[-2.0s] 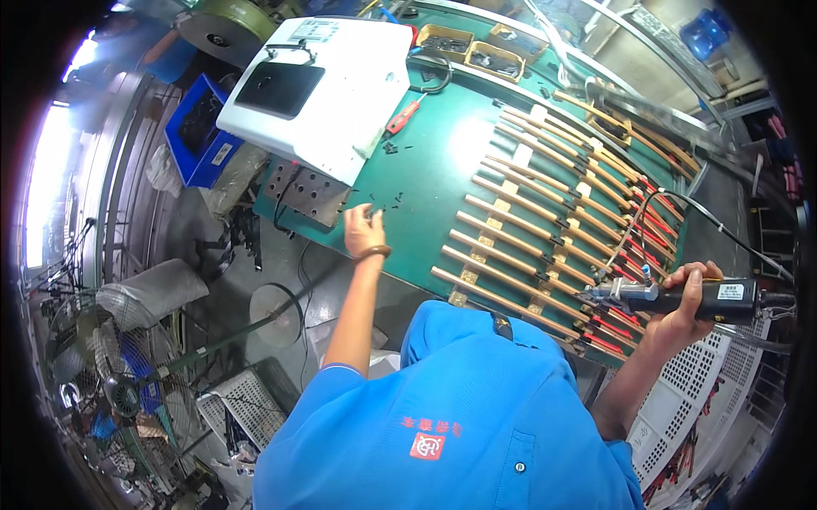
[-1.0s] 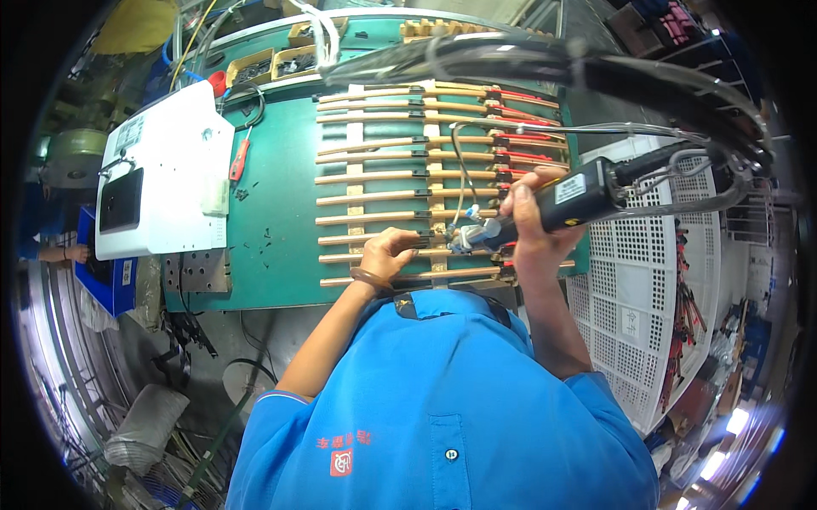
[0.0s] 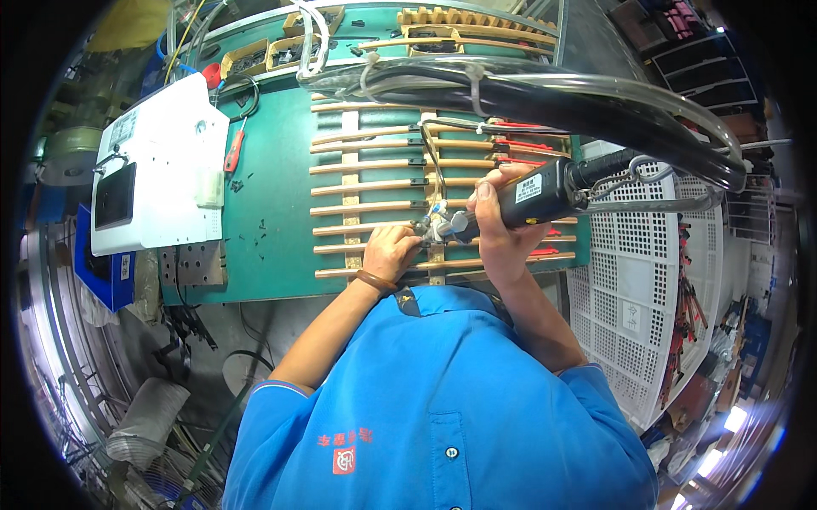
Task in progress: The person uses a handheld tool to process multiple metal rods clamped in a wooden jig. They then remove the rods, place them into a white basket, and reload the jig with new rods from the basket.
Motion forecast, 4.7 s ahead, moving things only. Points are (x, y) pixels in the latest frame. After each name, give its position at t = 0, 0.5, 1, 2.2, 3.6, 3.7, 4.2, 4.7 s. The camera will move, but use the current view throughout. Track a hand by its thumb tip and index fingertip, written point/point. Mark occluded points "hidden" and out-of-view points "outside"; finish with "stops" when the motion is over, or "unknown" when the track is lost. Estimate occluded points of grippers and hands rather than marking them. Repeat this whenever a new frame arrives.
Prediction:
black electric screwdriver with hoses: (521, 200) (514, 204) (499, 220) (578, 188) (570, 208) (573, 202) (535, 195) (523, 221)
small black plastic clip: hidden hidden hidden hidden (306, 58) (303, 71) (405, 246) (422, 261)
left hand: (418, 250)/(417, 242) (419, 250)/(417, 242) (415, 249)/(413, 245) (246, 223)/(240, 217) (296, 57)/(295, 56) (296, 75)/(297, 67) (401, 262)/(401, 243) (415, 267)/(417, 258)
right hand: (481, 188)/(503, 166) (475, 191)/(498, 170) (461, 208)/(479, 192) (559, 158)/(571, 137) (571, 190)/(592, 174) (568, 182)/(586, 168) (495, 182)/(519, 156) (482, 216)/(504, 192)

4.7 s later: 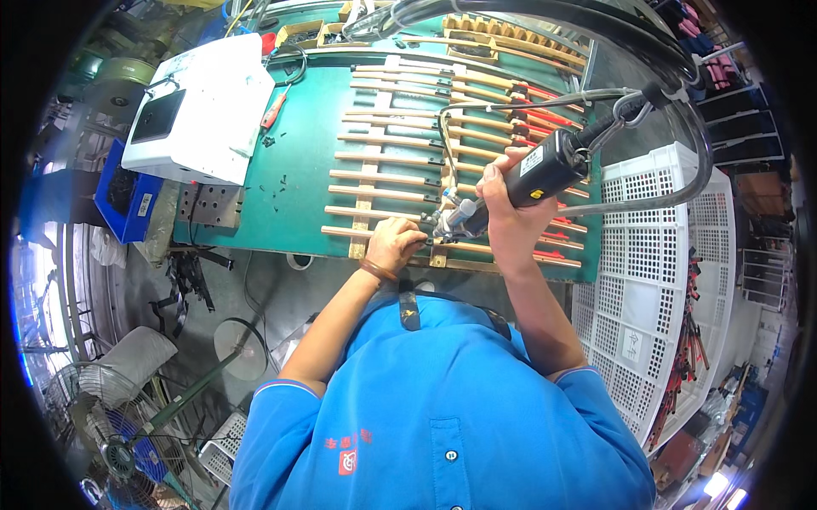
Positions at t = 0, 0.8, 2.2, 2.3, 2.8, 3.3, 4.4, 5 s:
black electric screwdriver with hoses: (523, 182) (503, 194) (472, 202) (473, 200) (559, 141) (527, 187) (492, 212) (476, 221)
left hand: (421, 245)/(423, 236) (421, 247)/(422, 240) (420, 241)/(418, 233) (421, 241)/(418, 233) (415, 239)/(417, 231) (422, 243)/(422, 235) (424, 246)/(418, 235) (410, 246)/(404, 238)
right hand: (484, 172)/(507, 152) (464, 181)/(484, 166) (435, 200)/(449, 182) (436, 199)/(450, 180) (524, 128)/(543, 101) (496, 168)/(510, 154) (463, 191)/(485, 177) (443, 203)/(468, 187)

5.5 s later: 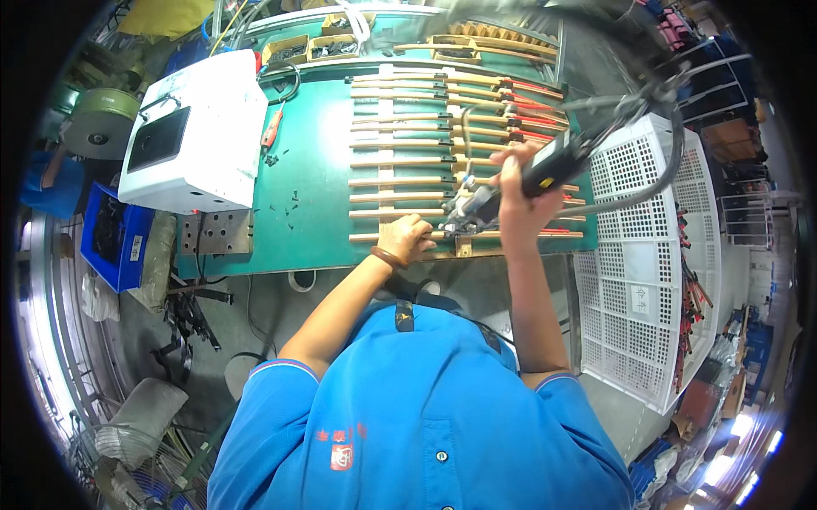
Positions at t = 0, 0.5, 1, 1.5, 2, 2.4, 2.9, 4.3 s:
black electric screwdriver with hoses: (536, 176) (547, 149) (534, 163) (529, 164) (516, 163) (509, 162) (554, 124) (529, 148)
left hand: (432, 242)/(427, 229) (442, 220)/(443, 208) (439, 220)/(439, 213) (440, 221)/(439, 214) (428, 221)/(425, 214) (430, 221)/(426, 213) (441, 204)/(441, 191) (442, 206)/(435, 197)
right hand: (509, 160)/(521, 145) (522, 129)/(536, 119) (505, 148)/(522, 136) (502, 150)/(512, 141) (484, 154)/(503, 140) (479, 151)/(486, 143) (533, 103)/(543, 90) (496, 136)/(515, 120)

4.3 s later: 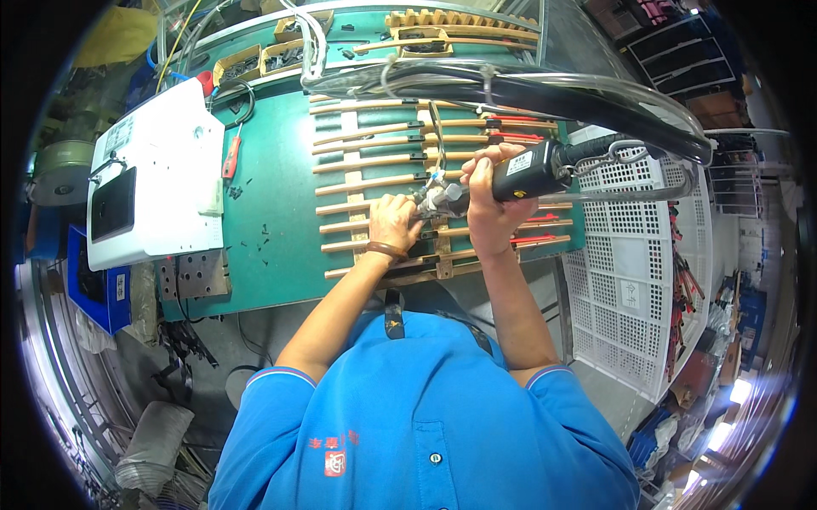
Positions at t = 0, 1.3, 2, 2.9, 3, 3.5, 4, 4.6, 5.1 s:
black electric screwdriver with hoses: (512, 178) (510, 174) (518, 173) (514, 175) (514, 174) (497, 172) (490, 169) (513, 148) (506, 152)
left hand: (420, 223)/(412, 215) (420, 221)/(410, 216) (421, 222)/(415, 216) (421, 224)/(414, 214) (422, 223)/(414, 214) (394, 226)/(394, 218) (394, 226)/(394, 218) (418, 204)/(415, 193) (416, 205)/(407, 194)
right hand: (474, 164)/(496, 145) (472, 160)/(492, 144) (479, 159)/(503, 138) (478, 158)/(495, 146) (475, 159)/(494, 144) (456, 164)/(476, 143) (457, 159)/(473, 142) (486, 128)/(503, 115) (467, 141)/(489, 123)

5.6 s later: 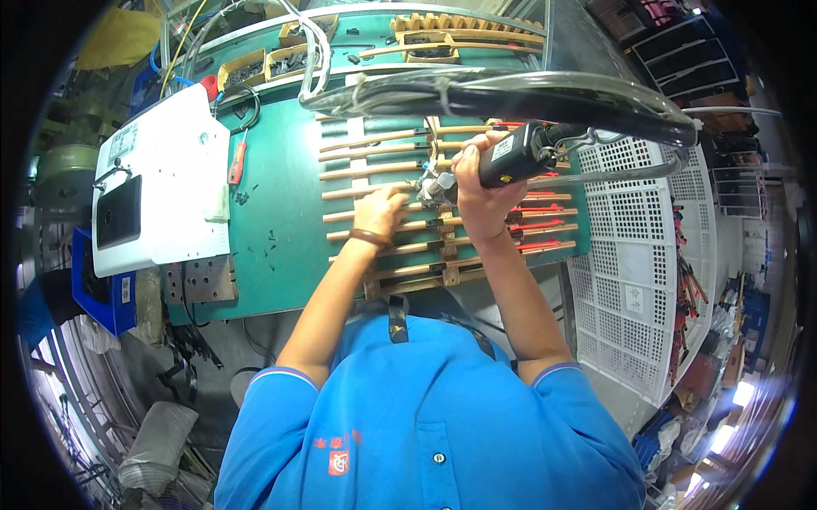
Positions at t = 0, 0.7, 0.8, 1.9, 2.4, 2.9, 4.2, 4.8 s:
black electric screwdriver with hoses: (502, 162) (548, 136) (554, 122) (494, 148) (502, 129) (526, 114) (484, 128) (485, 125)
left hand: (406, 212)/(406, 201) (404, 204)/(403, 195) (406, 197)/(406, 186) (419, 194)/(412, 185) (401, 194)/(400, 186) (405, 189)/(401, 179) (416, 175)/(412, 167) (417, 173)/(413, 165)
right hand: (461, 151)/(482, 136) (516, 113)/(528, 99) (518, 100)/(529, 86) (472, 130)/(482, 124) (436, 154)/(454, 137) (495, 95)/(505, 81) (481, 112)/(483, 102) (462, 116)/(480, 93)

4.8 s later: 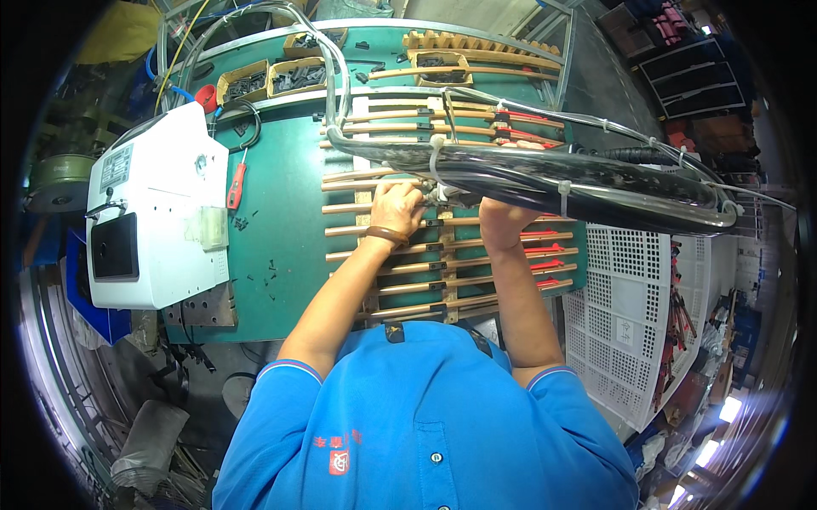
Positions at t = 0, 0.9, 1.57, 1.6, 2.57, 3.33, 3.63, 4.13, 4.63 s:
black electric screwdriver with hoses: (503, 186) (516, 179) (517, 174) (517, 174) (559, 142) (520, 146) (521, 143) (508, 139) (504, 143)
left hand: (423, 208)/(420, 201) (402, 214)/(404, 203) (404, 210)/(402, 205) (404, 210)/(402, 205) (408, 196)/(407, 185) (421, 194)/(419, 186) (422, 191)/(418, 183) (404, 190)/(397, 189) (404, 192)/(401, 182)
right hand: (479, 171)/(503, 154) (485, 159)/(501, 147) (485, 159)/(500, 149) (485, 160)/(500, 150) (532, 120)/(543, 103) (485, 135)/(510, 126) (475, 145)/(497, 127) (495, 150)/(477, 124) (472, 127)/(491, 118)

